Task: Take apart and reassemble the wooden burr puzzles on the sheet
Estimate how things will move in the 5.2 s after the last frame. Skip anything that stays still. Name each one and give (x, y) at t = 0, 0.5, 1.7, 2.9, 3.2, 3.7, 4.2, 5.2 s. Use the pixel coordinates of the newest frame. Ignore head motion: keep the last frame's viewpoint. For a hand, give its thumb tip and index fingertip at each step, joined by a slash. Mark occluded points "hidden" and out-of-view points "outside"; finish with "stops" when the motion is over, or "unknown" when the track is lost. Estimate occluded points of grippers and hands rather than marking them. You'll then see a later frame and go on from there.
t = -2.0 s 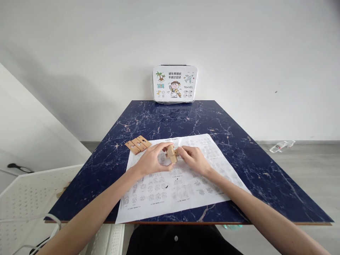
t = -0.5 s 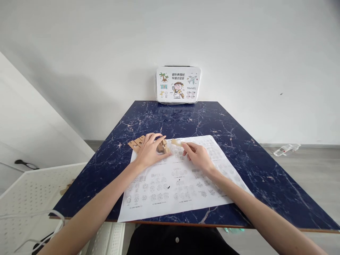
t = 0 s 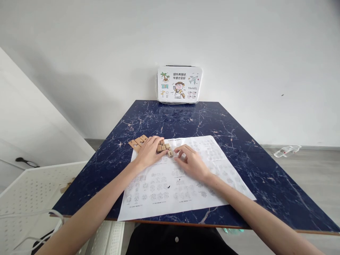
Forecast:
left hand: (167, 150)/(165, 140) (167, 152)/(164, 138) (173, 161)/(175, 157) (173, 160)/(175, 157) (173, 161)/(175, 157) (173, 161)/(175, 157) (162, 144)/(161, 147) (144, 135)/(145, 141)
right hand: (177, 158)/(174, 154) (174, 166)/(169, 162) (177, 164)/(176, 168) (177, 164)/(176, 168) (177, 164)/(177, 168) (177, 164)/(176, 168) (176, 164)/(172, 166) (175, 163)/(171, 165)

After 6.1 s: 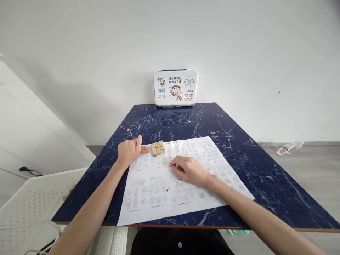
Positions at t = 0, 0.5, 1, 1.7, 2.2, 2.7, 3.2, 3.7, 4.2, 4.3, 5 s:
flat slotted wooden slat: hidden hidden hidden (179, 150) (196, 142) (200, 140) (198, 139) (197, 139) (195, 135) (193, 136) (185, 143)
flat slotted wooden slat: hidden hidden hidden (176, 135) (185, 144) (185, 148) (185, 148) (185, 148) (185, 137) (183, 135) (182, 138)
flat notched wooden slat: (145, 149) (145, 147) (144, 147) (175, 134) (183, 144) (190, 153) (191, 157) stops
left hand: (141, 138)/(137, 149) (140, 139)/(136, 148) (139, 139)/(137, 149) (171, 131)/(178, 141) (182, 143)/(178, 148) (180, 144)/(180, 147) (179, 155)/(177, 148) (182, 149)/(179, 151) (181, 140)/(178, 142) (179, 139)/(178, 140) (178, 146)/(179, 141)
right hand: (174, 167)/(170, 169) (174, 167)/(170, 169) (174, 167)/(170, 169) (174, 155)/(181, 159) (196, 133)/(190, 146) (202, 131)/(194, 142) (197, 133)/(192, 143) (196, 134)/(191, 143) (194, 134)/(191, 143) (191, 137)/(189, 146) (184, 144)/(187, 153)

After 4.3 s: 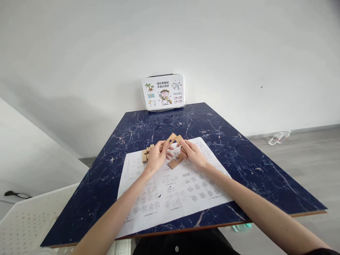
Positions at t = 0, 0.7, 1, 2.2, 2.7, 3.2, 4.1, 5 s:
flat slotted wooden slat: (180, 140) (174, 147) (174, 148) (172, 148) (168, 145) (168, 145) (174, 155) (166, 155)
flat slotted wooden slat: (170, 140) (170, 143) (171, 143) (170, 143) (174, 144) (173, 144) (168, 148) (160, 147)
left hand: (170, 144)/(170, 145) (170, 151)/(170, 145) (170, 153)/(171, 146) (169, 153)/(171, 141) (171, 152)/(174, 141) (171, 153)/(173, 143) (163, 144)/(166, 151) (158, 140)/(160, 152)
right hand: (180, 140)/(180, 149) (175, 148)/(179, 157) (175, 148)/(179, 157) (176, 148)/(178, 156) (175, 147)/(177, 156) (174, 148)/(177, 156) (175, 148)/(174, 161) (176, 159)/(179, 157)

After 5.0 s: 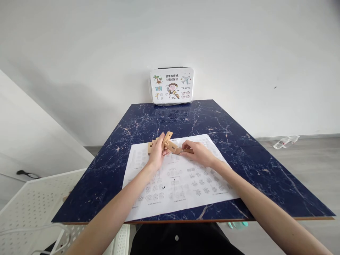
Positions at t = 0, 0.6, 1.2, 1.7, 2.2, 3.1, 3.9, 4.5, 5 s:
pale wooden burr puzzle: (151, 147) (151, 147) (151, 147) (151, 147) (151, 147) (151, 147) (151, 147) (157, 143) (171, 149)
flat slotted wooden slat: (173, 147) (176, 152) (178, 158) (182, 159) (175, 161) (203, 131) (207, 138) stops
flat slotted wooden slat: (167, 138) (173, 144) (174, 143) (178, 144) (175, 145) (209, 130) stops
flat notched wooden slat: (186, 151) (181, 139) (176, 147) (177, 151) (169, 154) (199, 132) (202, 136) stops
left hand: (165, 132)/(166, 144) (173, 137)/(175, 146) (174, 138)/(176, 149) (175, 139)/(179, 144) (172, 138)/(175, 146) (172, 136)/(176, 143) (184, 145)/(176, 153) (163, 143)/(158, 137) (177, 154)/(176, 144)
right hand: (181, 152)/(184, 150) (187, 140)/(184, 139) (182, 147)/(179, 145) (181, 148)/(181, 146) (181, 154)/(181, 154) (200, 132)/(200, 133) (178, 152)/(178, 156) (177, 153)/(176, 155) (179, 149)/(178, 150)

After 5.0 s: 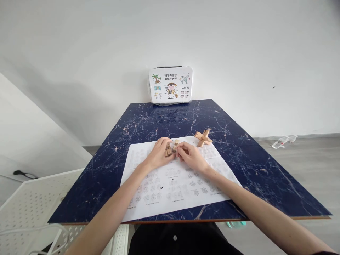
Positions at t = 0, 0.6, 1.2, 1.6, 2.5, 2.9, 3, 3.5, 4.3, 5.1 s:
pale wooden burr puzzle: (169, 149) (167, 148) (169, 140) (170, 145) (171, 143) (171, 151) (171, 152) (172, 161) (173, 160) (173, 156)
left hand: (176, 154)/(174, 144) (175, 155)/(170, 143) (176, 148)/(171, 132) (177, 153)/(172, 138) (174, 155)/(172, 140) (176, 162)/(178, 148) (175, 164)/(179, 150) (175, 174)/(177, 165) (176, 172)/(178, 162) (174, 168)/(178, 156)
right hand: (177, 149)/(177, 150) (176, 153)/(175, 143) (176, 150)/(177, 141) (178, 146)/(182, 134) (178, 154)/(173, 136) (178, 161)/(168, 143) (178, 161)/(167, 144) (178, 168)/(164, 153) (179, 167)/(164, 152) (178, 164)/(166, 149)

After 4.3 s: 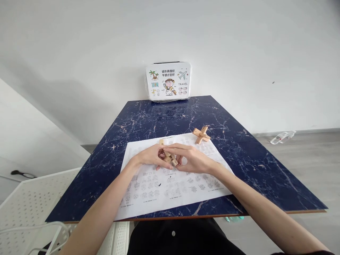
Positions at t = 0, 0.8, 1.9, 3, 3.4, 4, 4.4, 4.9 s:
pale wooden burr puzzle: (169, 158) (169, 154) (169, 160) (156, 132) (158, 131) (160, 133) (159, 136) (166, 143)
plain pale wooden key bar: (161, 142) (161, 142) (161, 142) (161, 146) (161, 149) (170, 149) (175, 141) (173, 141)
left hand: (173, 169)/(175, 160) (171, 166)/(175, 154) (170, 170)/(176, 162) (160, 133)/(161, 129) (160, 130)/(162, 132) (160, 129)/(160, 135) (158, 129)/(163, 134) (167, 136)/(169, 137)
right hand: (176, 164)/(161, 150) (175, 161)/(162, 146) (170, 174)/(159, 153) (165, 162)/(157, 151) (164, 162)/(158, 154) (172, 152)/(171, 151) (176, 144)/(174, 141) (174, 146)/(169, 144)

